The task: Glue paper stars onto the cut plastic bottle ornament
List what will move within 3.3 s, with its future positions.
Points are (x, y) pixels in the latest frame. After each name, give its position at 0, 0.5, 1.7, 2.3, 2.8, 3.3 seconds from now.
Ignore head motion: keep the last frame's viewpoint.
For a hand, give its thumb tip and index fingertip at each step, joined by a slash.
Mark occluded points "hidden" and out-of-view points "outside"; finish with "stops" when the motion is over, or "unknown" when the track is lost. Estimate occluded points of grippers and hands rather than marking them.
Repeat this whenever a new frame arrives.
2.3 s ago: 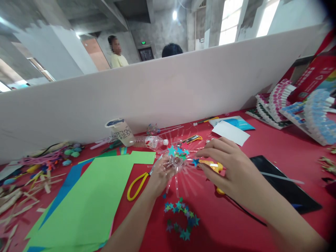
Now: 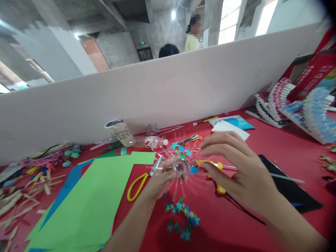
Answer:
left hand: (182, 174)/(185, 167) (183, 175)/(186, 166) (181, 170)/(180, 160) (178, 168)/(175, 160) (182, 167)/(179, 160) (178, 167)/(176, 162)
right hand: (207, 163)/(200, 160) (203, 172)/(192, 166) (201, 168)/(194, 168) (205, 166)/(200, 164) (212, 160)/(206, 162) (206, 165)/(200, 167)

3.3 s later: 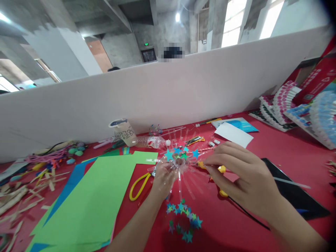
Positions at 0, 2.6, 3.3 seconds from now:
right hand: (211, 167)/(205, 168) (196, 177)/(194, 177) (189, 168)/(187, 169)

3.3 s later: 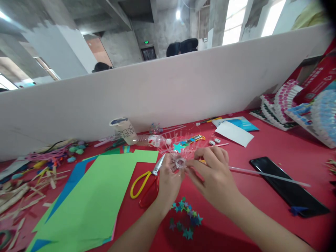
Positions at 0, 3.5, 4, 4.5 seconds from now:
left hand: (186, 166)/(181, 159) (174, 163)/(177, 158) (171, 165)/(173, 164) (179, 157)/(180, 155)
right hand: (191, 166)/(188, 167) (205, 166)/(199, 163) (203, 169)/(199, 169) (198, 170)/(194, 174)

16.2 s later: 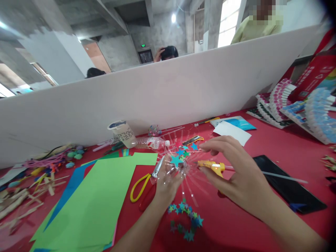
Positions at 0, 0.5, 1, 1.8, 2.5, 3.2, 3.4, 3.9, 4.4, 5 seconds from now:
clear cut plastic bottle ornament with stars: hidden (181, 162) (178, 167) (183, 175) stops
right hand: (205, 165)/(200, 154) (213, 158)/(207, 158) (193, 162)/(190, 149) (193, 162)/(189, 155) (213, 170)/(214, 174) (215, 172)/(214, 173) (214, 175)/(212, 176) (189, 209)/(185, 205) (188, 210)/(187, 211) (191, 213)/(188, 215)

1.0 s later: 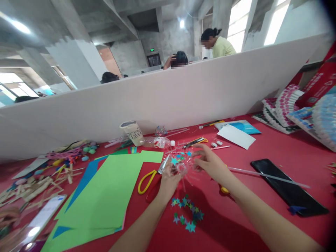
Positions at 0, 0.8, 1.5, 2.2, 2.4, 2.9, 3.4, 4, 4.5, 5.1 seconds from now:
clear cut plastic bottle ornament with stars: (182, 165) (187, 173) stops
small turquoise paper star: hidden hidden hidden hidden hidden hidden hidden (187, 204) (189, 204) (173, 193)
right hand: (196, 159)/(194, 148) (197, 161)/(193, 155) (215, 169)/(216, 173) (217, 171)/(216, 172) (216, 174)/(215, 175) (191, 203)/(188, 200) (191, 205)/(189, 205) (193, 206)/(191, 208) (194, 203)/(193, 207) (205, 174)/(200, 173)

